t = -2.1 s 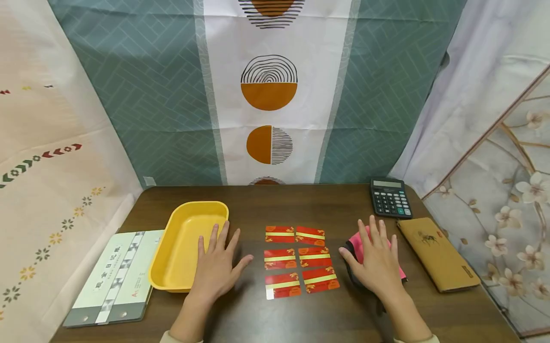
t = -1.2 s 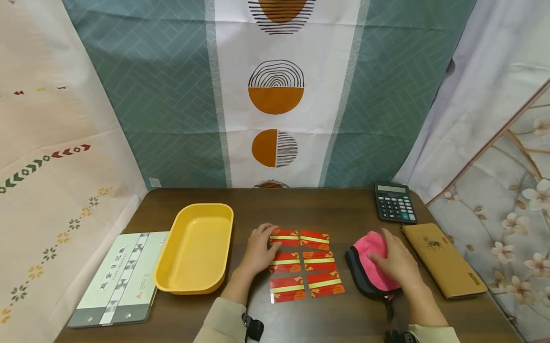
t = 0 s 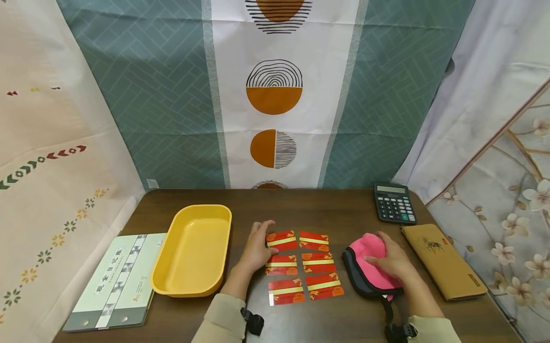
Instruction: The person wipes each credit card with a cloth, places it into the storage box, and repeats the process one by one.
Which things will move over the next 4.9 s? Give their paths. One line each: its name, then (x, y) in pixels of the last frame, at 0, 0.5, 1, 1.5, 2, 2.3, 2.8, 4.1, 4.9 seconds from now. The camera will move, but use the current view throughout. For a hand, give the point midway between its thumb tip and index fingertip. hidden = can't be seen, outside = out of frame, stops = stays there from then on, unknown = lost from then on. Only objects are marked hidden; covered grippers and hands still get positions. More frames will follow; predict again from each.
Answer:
pink and gray cloth: (372, 264) (375, 265) (374, 249) (347, 255) (330, 245) (321, 238) (318, 246) (349, 243) (342, 243)
red credit card with gold stripe: (282, 241) (283, 236) (286, 222) (295, 217) (304, 225) (304, 224) (300, 224) (300, 225) (292, 220)
left hand: (274, 237) (272, 231) (273, 218) (278, 213) (296, 220) (302, 221) (298, 225) (283, 224) (275, 221)
right hand: (369, 245) (370, 246) (374, 226) (344, 228) (324, 217) (310, 220) (306, 222) (342, 216) (327, 217)

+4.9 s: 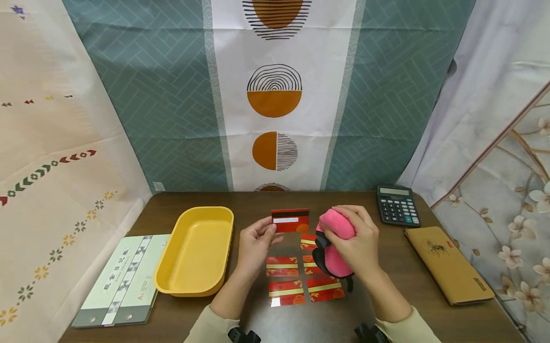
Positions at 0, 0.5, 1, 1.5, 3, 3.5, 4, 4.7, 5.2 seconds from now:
pink and gray cloth: (336, 243) (316, 238) (320, 237) (315, 238) (316, 239) (328, 238) (339, 236) (347, 236) (347, 237)
red credit card with gold stripe: (290, 221) (296, 223) (298, 222) (294, 222) (293, 224) (285, 216) (256, 209) (212, 205) (213, 219)
left hand: (275, 222) (291, 228) (289, 228) (288, 227) (285, 228) (269, 219) (238, 209) (194, 208) (195, 221)
right hand: (325, 218) (302, 217) (307, 214) (303, 217) (305, 217) (319, 213) (333, 210) (342, 209) (342, 211)

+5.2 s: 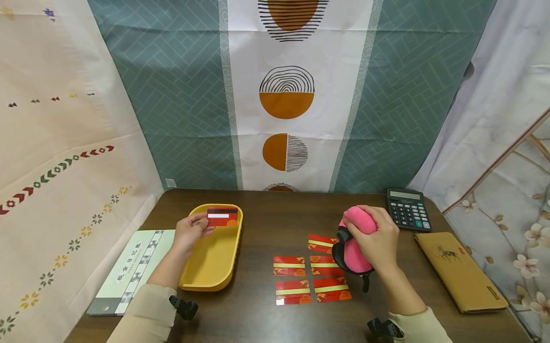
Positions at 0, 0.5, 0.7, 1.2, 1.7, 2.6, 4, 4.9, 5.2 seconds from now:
pink and gray cloth: (356, 240) (357, 241) (357, 241) (360, 242) (362, 244) (365, 248) (369, 250) (363, 249) (359, 249)
red credit card with gold stripe: (223, 217) (223, 229) (222, 233) stops
red credit card with gold stripe: (322, 244) (322, 244) (322, 244) (322, 244) (322, 244) (322, 244) (312, 240) (308, 226) (308, 224)
left hand: (205, 218) (207, 228) (206, 225) (231, 211) (271, 217) (299, 235) (307, 239) (297, 223) (296, 215)
right hand: (351, 214) (352, 216) (352, 216) (355, 217) (357, 218) (358, 223) (362, 225) (355, 225) (350, 225)

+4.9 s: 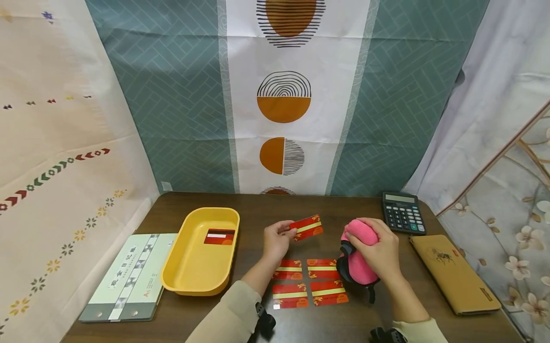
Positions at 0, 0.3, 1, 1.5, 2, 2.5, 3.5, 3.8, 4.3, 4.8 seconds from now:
pink and gray cloth: (360, 252) (356, 252) (338, 243) (330, 235) (323, 235) (319, 238) (321, 235) (314, 238) (342, 232) (353, 229)
red credit card with gold stripe: (306, 228) (306, 225) (310, 217) (309, 216) (304, 218) (303, 218) (301, 217) (299, 214) (304, 215) (302, 209)
left hand: (294, 226) (293, 218) (295, 212) (300, 212) (300, 214) (302, 215) (299, 211) (298, 213) (288, 210) (284, 211)
right hand: (352, 227) (347, 227) (326, 219) (319, 211) (313, 212) (307, 215) (311, 211) (304, 215) (337, 206) (351, 202)

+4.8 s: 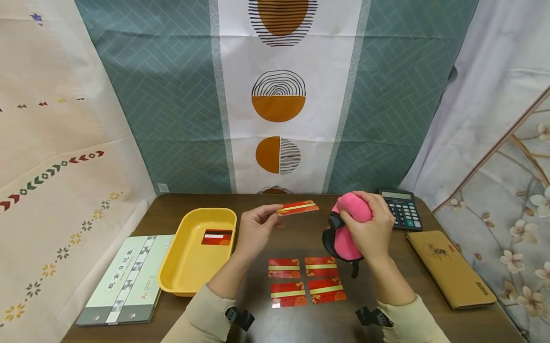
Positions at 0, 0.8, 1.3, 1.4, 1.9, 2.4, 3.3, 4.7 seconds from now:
pink and gray cloth: (349, 227) (327, 232) (311, 237) (318, 235) (311, 236) (308, 236) (330, 234) (340, 240)
red credit card with gold stripe: (297, 208) (299, 212) (298, 213) (298, 214) hidden hidden (276, 208) (216, 229)
left hand: (280, 211) (282, 212) (295, 218) (293, 217) (294, 218) (292, 218) (260, 211) (200, 229)
right hand: (347, 200) (319, 206) (301, 213) (307, 210) (299, 213) (296, 213) (322, 209) (332, 216)

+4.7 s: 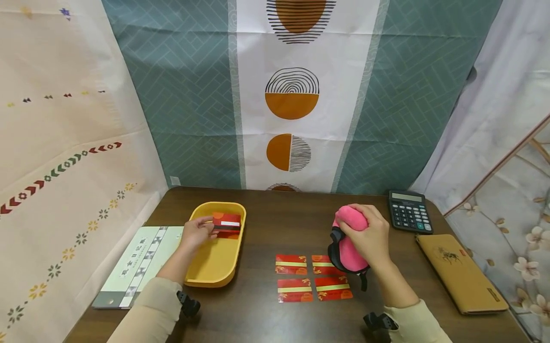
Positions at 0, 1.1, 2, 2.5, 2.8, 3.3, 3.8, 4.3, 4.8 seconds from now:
pink and gray cloth: (350, 239) (351, 239) (354, 240) (355, 243) (355, 242) (353, 243) (354, 243) (350, 241) (334, 237)
red credit card with gold stripe: (291, 264) (291, 264) (291, 264) (291, 264) (292, 264) (290, 258) (289, 256) (294, 238) (303, 222)
left hand: (211, 223) (240, 216) (280, 240) (281, 254) (282, 260) (282, 258) (282, 258) (284, 236) (290, 219)
right hand: (342, 214) (343, 214) (347, 216) (348, 217) (348, 217) (345, 218) (346, 219) (342, 216) (329, 211)

